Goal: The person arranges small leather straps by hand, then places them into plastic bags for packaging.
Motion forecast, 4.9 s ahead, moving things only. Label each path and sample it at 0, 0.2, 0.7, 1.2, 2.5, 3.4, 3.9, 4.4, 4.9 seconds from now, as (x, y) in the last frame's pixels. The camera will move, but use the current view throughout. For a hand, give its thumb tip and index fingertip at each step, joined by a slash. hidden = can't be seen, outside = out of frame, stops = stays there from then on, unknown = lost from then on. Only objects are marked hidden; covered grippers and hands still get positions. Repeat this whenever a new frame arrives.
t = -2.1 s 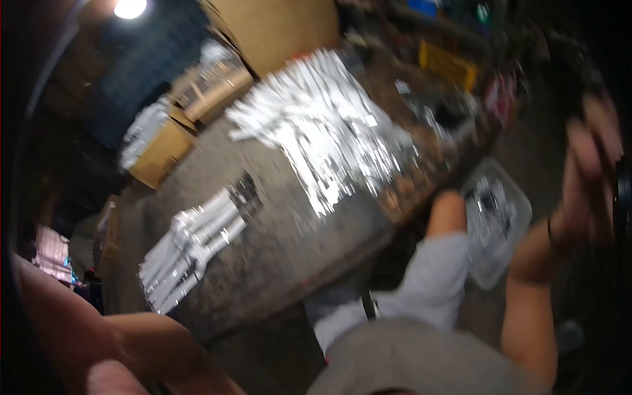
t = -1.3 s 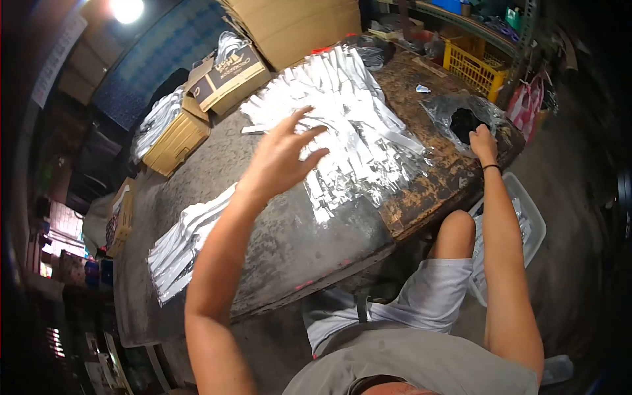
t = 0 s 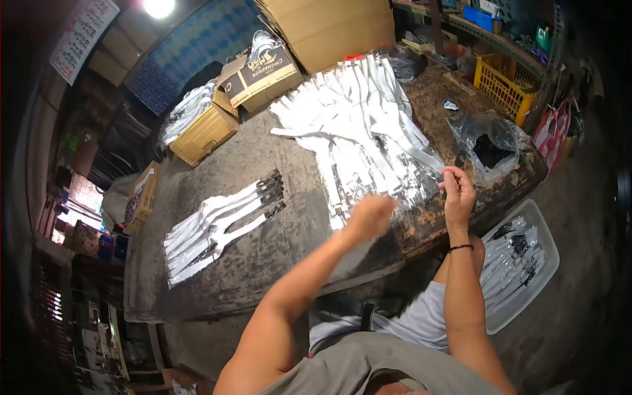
white suspenders in clear plastic sleeve: hidden hidden (347, 140) (347, 140) (350, 222) (348, 224) (353, 221) (367, 233) (369, 240)
black plastic hang tag: (445, 173) (447, 176) (398, 165) (382, 173) (343, 253) (337, 256) (345, 251) (355, 219) (361, 212)
left hand: (396, 211)/(387, 212) (385, 314)/(378, 308) (336, 326)/(332, 324) (327, 328)/(324, 326) (295, 250)/(292, 246) (284, 232)/(288, 218) (316, 246)/(322, 242) (343, 261)/(352, 260) (340, 246)/(346, 210)
right hand: (449, 173)/(445, 168) (451, 178)/(449, 169) (395, 184)/(404, 175) (389, 192)/(394, 177) (325, 268)/(328, 254) (325, 266)/(326, 263) (331, 260)/(330, 253) (338, 236)/(344, 229) (338, 231)/(346, 230)

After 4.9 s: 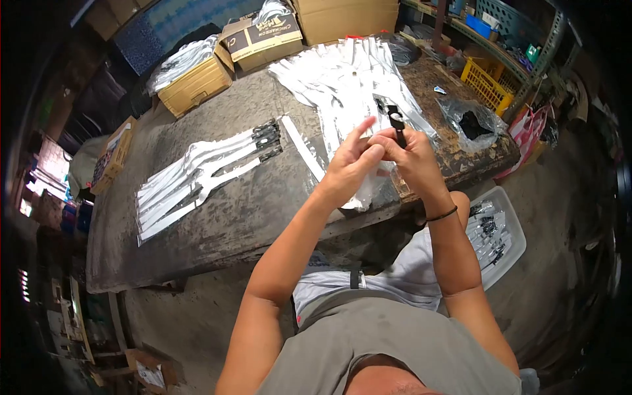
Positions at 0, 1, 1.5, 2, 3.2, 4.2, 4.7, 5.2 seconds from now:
white suspenders in clear plastic sleeve: (360, 193) (348, 191) (354, 197) (354, 203) (356, 199) (357, 196) (354, 186) (355, 183)
black plastic hang tag: (397, 124) (394, 165) (394, 179) (393, 193) (406, 188) (412, 193) (410, 195) (414, 191)
left hand: (379, 150)/(379, 127) (384, 171)/(384, 156) (402, 199)/(400, 185) (406, 231)/(395, 216) (391, 203)/(386, 207) (405, 209)/(398, 187) (402, 204)/(398, 189) (407, 201)/(402, 186)
right hand: (376, 139)/(379, 142) (406, 172)/(408, 167) (403, 186)/(411, 185) (394, 175)/(394, 186) (392, 185)/(400, 197) (422, 177)/(420, 197) (416, 186)/(415, 199) (420, 183)/(422, 196)

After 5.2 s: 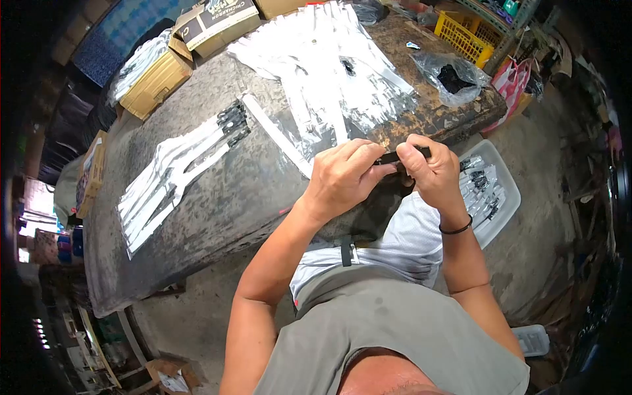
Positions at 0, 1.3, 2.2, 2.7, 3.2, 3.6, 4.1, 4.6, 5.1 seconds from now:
white suspenders in clear plastic sleeve: (331, 153) (386, 175) (381, 311) (327, 334) (291, 269) (315, 198) (165, 167) (177, 199) (183, 199)
black plastic hang tag: (393, 157) (429, 132) (607, 198) (559, 94) (513, 43) (485, 22) (249, 83) (241, 140) (241, 140)
left hand: (387, 169)/(379, 153) (418, 155)/(408, 142) (389, 335)/(406, 291) (375, 320)/(400, 307) (338, 280)/(352, 268) (292, 268)/(299, 250) (119, 228)/(111, 219) (202, 169)/(197, 159) (217, 157)/(212, 149)
right hand: (400, 147)/(404, 162) (443, 118)/(440, 123) unknown

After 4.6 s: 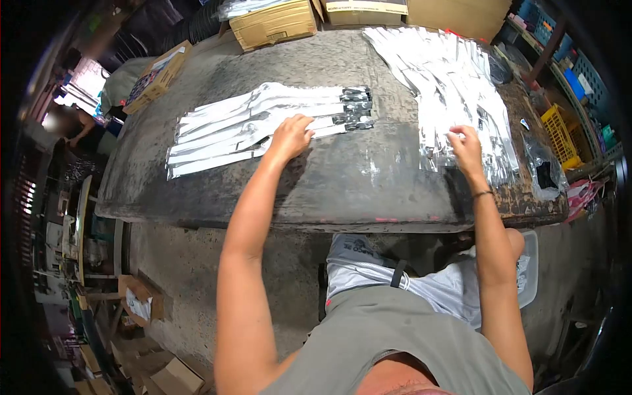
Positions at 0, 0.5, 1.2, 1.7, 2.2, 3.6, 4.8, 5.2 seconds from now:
white suspenders in clear plastic sleeve: (262, 148) (272, 147) stops
black plastic hang tag: hidden hidden hidden hidden hidden hidden (562, 165) (539, 168)
left hand: (312, 134)/(309, 121) (324, 130)/(322, 118) (344, 120)/(340, 108) (248, 162)/(207, 161) (246, 154)/(211, 145) (288, 203)/(277, 191) (472, 139)/(478, 143) (492, 108)/(491, 102)
right hand: (450, 133)/(451, 132) (506, 168)/(505, 169) (514, 161)/(512, 162) (512, 163)/(511, 163) (513, 165)/(512, 165) (542, 185)/(543, 185) (560, 171)/(563, 166) (558, 173)/(559, 165)

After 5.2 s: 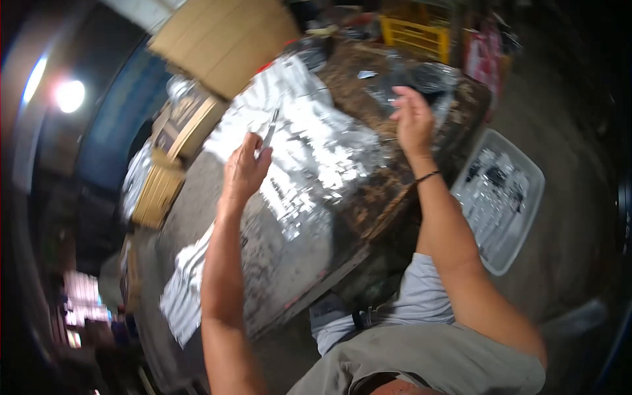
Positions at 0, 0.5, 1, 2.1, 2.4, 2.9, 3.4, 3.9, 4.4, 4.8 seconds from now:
white suspenders in clear plastic sleeve: (272, 163) (278, 258) (265, 273) (284, 273) (277, 269) (262, 290) (272, 262) (285, 264) (312, 267) (328, 286)
black plastic hang tag: (352, 143) (294, 227) (294, 285) (260, 239) (248, 221) (257, 239) (314, 229) (351, 278) (355, 281) (359, 284)
left hand: (267, 153)/(262, 149) (256, 245)/(252, 233) (201, 252)/(211, 240) (269, 255)/(284, 252) (304, 271)/(312, 266) (300, 295)/(285, 251) (297, 268)/(306, 260) (318, 264)/(313, 243) (352, 292)/(351, 283) (365, 327)/(363, 310)
right hand: (401, 99)/(394, 88) (295, 233)/(293, 215) (284, 277)/(294, 274) (300, 249)/(303, 246) (273, 246)/(281, 239) (288, 285)/(292, 275) (337, 261)/(331, 246) (363, 283)/(357, 282) (349, 318)/(355, 304) (359, 285)/(362, 288)

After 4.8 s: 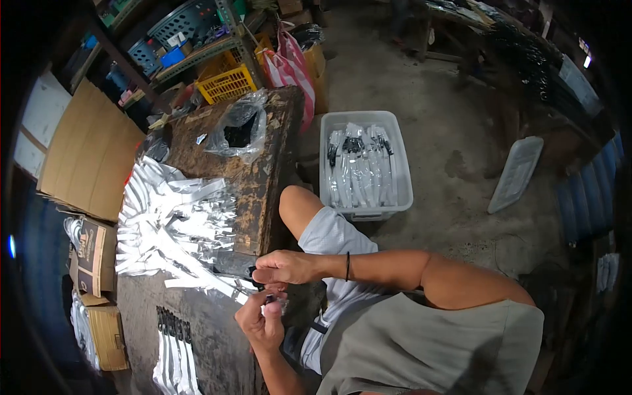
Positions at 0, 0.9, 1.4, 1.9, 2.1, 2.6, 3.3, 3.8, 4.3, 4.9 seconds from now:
white suspenders in clear plastic sleeve: (227, 286) (216, 304) (220, 310) (217, 316) (215, 319) (218, 314) (209, 311) (208, 313) (207, 317) (215, 315)
black plastic hang tag: (256, 276) (254, 288) (254, 292) (254, 296) (261, 301) (250, 276) (250, 285) (248, 280) (244, 284) (225, 282)
left hand: (276, 298)/(273, 292) (262, 294)/(261, 293) (261, 298)/(264, 297) (261, 297)/(263, 304) (269, 308)/(268, 320) (262, 287)/(245, 283) (253, 292)/(240, 292) (251, 292)/(236, 290) (248, 292)/(233, 292) (251, 304)/(248, 295)
right hand: (253, 275)/(266, 280) (241, 282)/(254, 285) (242, 288)/(254, 288) (249, 303)/(256, 297) (254, 300)/(263, 296) (241, 265)/(257, 269) (250, 281)/(264, 281) (243, 275)/(255, 280) (241, 278)/(260, 282) (216, 276)/(231, 265)

